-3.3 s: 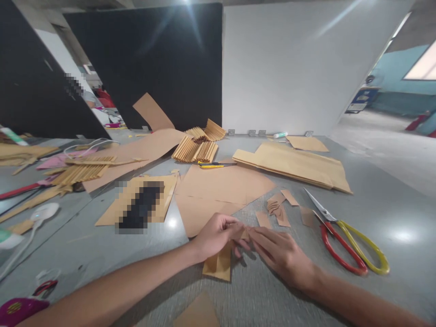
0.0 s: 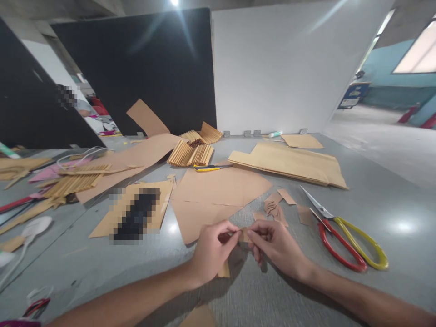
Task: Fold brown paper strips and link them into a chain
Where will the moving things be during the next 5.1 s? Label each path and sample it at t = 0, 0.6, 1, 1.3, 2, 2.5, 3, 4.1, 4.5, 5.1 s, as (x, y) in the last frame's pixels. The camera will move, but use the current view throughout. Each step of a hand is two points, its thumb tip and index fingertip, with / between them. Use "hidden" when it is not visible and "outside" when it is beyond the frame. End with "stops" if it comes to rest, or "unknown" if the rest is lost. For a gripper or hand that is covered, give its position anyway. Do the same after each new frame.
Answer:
left hand: (242, 234)/(242, 241) (250, 236)/(249, 240) (247, 241)/(250, 245) (244, 238)/(246, 246) (248, 238)/(243, 258) (246, 236)/(243, 253) (245, 235)/(238, 250) (246, 227)/(244, 234) (248, 233)/(242, 245) (245, 228)/(241, 242)
right hand: (245, 231)/(248, 246) (245, 234)/(248, 249) (244, 236)/(248, 250) (245, 234)/(243, 247) (243, 239)/(247, 249) (243, 237)/(249, 244) (242, 243)/(249, 253) (246, 233)/(245, 234) (248, 242)/(242, 242) (248, 241)/(242, 236)

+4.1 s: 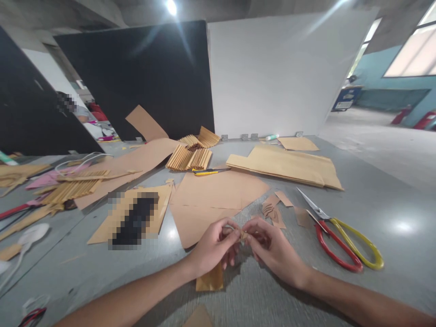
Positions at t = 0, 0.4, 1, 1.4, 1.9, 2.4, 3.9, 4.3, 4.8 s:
left hand: (243, 230)/(242, 237) (246, 235)/(240, 248) (243, 231)/(240, 244) (242, 233)/(237, 234) (242, 234)/(240, 231) (244, 240)/(240, 234) (241, 239)/(239, 237) (245, 236)/(243, 235) (243, 241)/(242, 234)
right hand: (244, 236)/(243, 237) (246, 244)/(241, 245) (246, 243)/(240, 238) (243, 245)/(240, 248) (248, 237)/(241, 242) (247, 240)/(237, 238) (249, 242)/(236, 235) (250, 239)/(241, 236) (250, 243)/(241, 242)

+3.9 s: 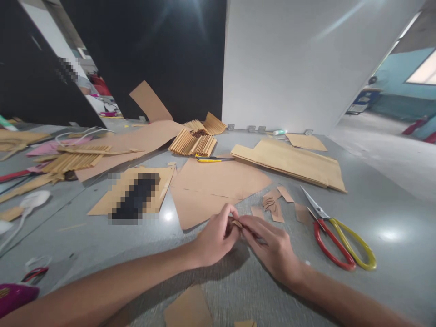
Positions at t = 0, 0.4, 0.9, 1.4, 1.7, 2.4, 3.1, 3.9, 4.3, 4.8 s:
small folded brown paper strip: (237, 223) (240, 223) (241, 226) (241, 225) (239, 222) (242, 224) (243, 221) (247, 219) (245, 219) (243, 219)
left hand: (241, 227)/(238, 225) (245, 225)/(242, 224) (243, 229)/(242, 223) (244, 229)/(243, 223) (241, 224)/(241, 223) (247, 231)/(250, 223) (242, 226)/(248, 220) (249, 229)/(250, 207) (242, 224)/(249, 220) (238, 223)/(241, 226)
right hand: (248, 231)/(236, 223) (249, 228)/(241, 225) (249, 232)/(240, 230) (249, 230)/(244, 231) (248, 228)/(241, 227) (250, 226)/(245, 222) (246, 226)/(241, 219) (254, 223)/(249, 221) (251, 223)/(246, 223) (247, 223)/(243, 219)

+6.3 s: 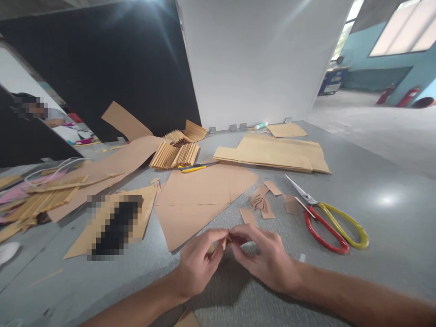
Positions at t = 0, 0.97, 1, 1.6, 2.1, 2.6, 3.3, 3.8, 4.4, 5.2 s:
left hand: (221, 240)/(229, 235) (229, 247)/(237, 238) (229, 247)/(237, 238) (226, 236)/(233, 235) (228, 240)/(235, 230) (227, 232)/(234, 227) (226, 236)/(229, 244) (225, 239)/(229, 244) (227, 238)/(230, 247) (228, 243)/(237, 242)
right hand: (235, 245)/(230, 240) (240, 243)/(233, 244) (240, 243)/(233, 243) (237, 236)/(236, 243) (237, 234)/(237, 240) (235, 235)/(236, 239) (237, 239)/(233, 231) (234, 241)/(228, 237) (238, 238)/(236, 245) (237, 239)/(233, 238)

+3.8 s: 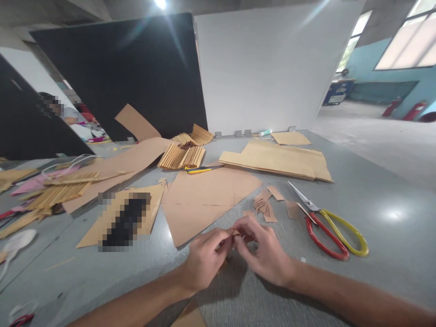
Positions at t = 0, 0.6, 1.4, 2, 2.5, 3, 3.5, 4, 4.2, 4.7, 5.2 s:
left hand: (230, 238)/(233, 242) (231, 237)/(233, 246) (232, 241)/(241, 241) (233, 235)/(238, 228) (241, 234)/(250, 239) (234, 230)/(234, 243) (233, 233)/(230, 250) (231, 232)/(233, 243) (237, 239)/(232, 243) (236, 237)/(232, 241) (231, 237)/(232, 237)
right hand: (238, 240)/(233, 235) (242, 238)/(239, 244) (240, 239)/(237, 237) (241, 232)/(239, 232) (241, 226)/(240, 233) (240, 240)/(230, 237) (238, 248)/(231, 245) (242, 241)/(228, 230) (242, 239)/(229, 231) (240, 236)/(232, 235) (239, 236)/(233, 241)

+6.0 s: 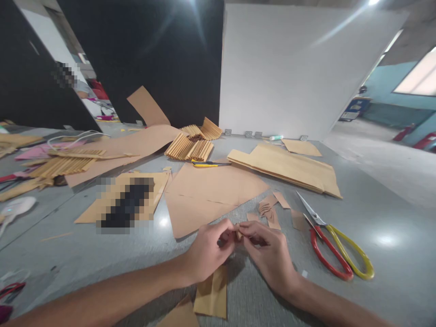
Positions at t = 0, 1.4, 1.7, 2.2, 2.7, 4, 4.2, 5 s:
left hand: (232, 239)/(238, 240) (241, 228)/(242, 230) (241, 226)/(237, 231) (238, 219)/(234, 229) (240, 222)/(237, 231) (238, 228)/(239, 231) (241, 230)/(240, 235) (241, 233)/(242, 237)
right hand: (246, 236)/(239, 237) (238, 235)/(237, 231) (237, 237)/(236, 230) (240, 233)/(237, 228) (240, 232)/(239, 227) (243, 230)/(240, 232) (244, 232)/(240, 238) (243, 228)/(242, 243)

